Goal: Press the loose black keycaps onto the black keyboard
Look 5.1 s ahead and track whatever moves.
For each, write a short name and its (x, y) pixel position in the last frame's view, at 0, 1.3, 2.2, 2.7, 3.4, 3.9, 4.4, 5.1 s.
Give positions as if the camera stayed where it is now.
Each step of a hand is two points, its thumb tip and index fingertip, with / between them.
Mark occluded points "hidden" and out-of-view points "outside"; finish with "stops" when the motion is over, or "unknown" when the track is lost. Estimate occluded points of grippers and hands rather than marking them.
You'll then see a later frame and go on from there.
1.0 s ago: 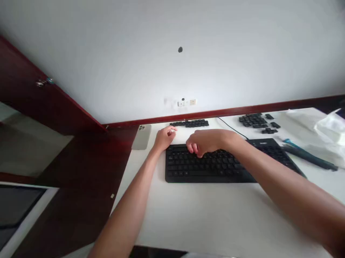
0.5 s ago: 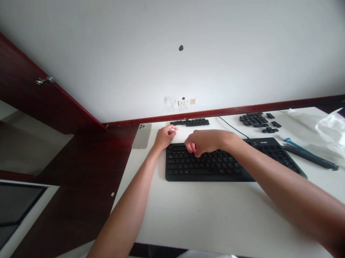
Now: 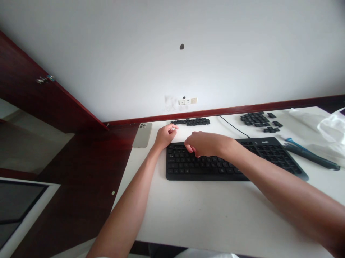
black keycap: (188, 125) (188, 125) (188, 125) (189, 124) (190, 132) (192, 137) (192, 136) (204, 147)
right hand: (200, 154)/(194, 155) (198, 155)/(186, 142) (204, 142)/(196, 134) (200, 132)/(189, 120) (198, 134)/(189, 131) (195, 136)/(189, 133) (196, 135)/(191, 137) (208, 148)/(202, 150)

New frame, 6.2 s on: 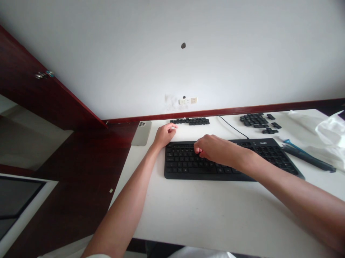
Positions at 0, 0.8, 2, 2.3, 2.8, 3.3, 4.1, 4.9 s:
black keycap: hidden (192, 124) (192, 124) (192, 124) (192, 124) (192, 124) (192, 131) (209, 146)
right hand: (205, 152)/(199, 155) (203, 154)/(199, 155) (201, 156)/(194, 143) (201, 156)/(193, 141) (205, 131)/(196, 119) (202, 132)/(191, 121) (194, 132)/(190, 127) (212, 147)/(208, 146)

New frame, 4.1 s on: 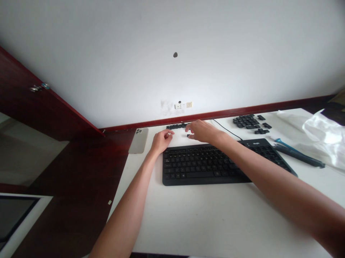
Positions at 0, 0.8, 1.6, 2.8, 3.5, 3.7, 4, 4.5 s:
black keycap: (188, 136) (205, 150) (202, 157) (202, 158) (202, 159) (202, 159) (202, 158) hidden
right hand: (190, 136)/(186, 132) (208, 151)/(203, 151) (205, 157)/(201, 158) (202, 160)/(199, 156) (203, 160)/(192, 147) stops

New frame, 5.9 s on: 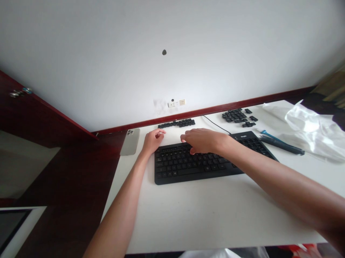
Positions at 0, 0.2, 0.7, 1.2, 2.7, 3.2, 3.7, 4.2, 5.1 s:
black keycap: hidden hidden (181, 127) (181, 127) (181, 127) (180, 129) (182, 130) (184, 132) (186, 133)
right hand: (192, 152)/(185, 144) (186, 152)/(179, 151) (175, 165)/(173, 171) (175, 168)/(175, 172) (189, 133)/(181, 125) (188, 130)/(180, 124) (185, 130)/(181, 128) (185, 129)/(184, 130) (186, 132)/(184, 132)

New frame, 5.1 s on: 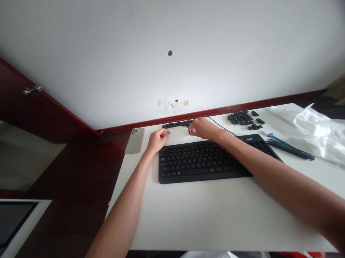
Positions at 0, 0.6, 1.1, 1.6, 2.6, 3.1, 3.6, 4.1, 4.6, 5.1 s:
black keycap: (191, 133) (199, 146) (201, 153) (201, 153) (201, 154) (201, 155) (202, 155) hidden hidden hidden
right hand: (191, 133)/(189, 133) (202, 146)/(198, 147) (204, 154)/(201, 154) (203, 154)/(201, 154) (202, 154)/(198, 147) (203, 153)/(195, 143) (202, 154)/(195, 143) (203, 152)/(194, 138) (203, 153)/(193, 142) (202, 153)/(189, 138)

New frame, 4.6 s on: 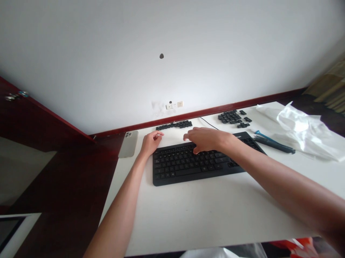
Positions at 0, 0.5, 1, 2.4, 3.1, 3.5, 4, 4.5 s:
black keycap: (181, 128) (181, 128) (182, 127) (187, 131) (198, 150) (198, 153) stops
right hand: (195, 152)/(185, 142) (195, 153)/(182, 139) (193, 135)/(183, 124) (190, 132)/(186, 133) (200, 151)/(196, 151) (201, 153)/(198, 153) stops

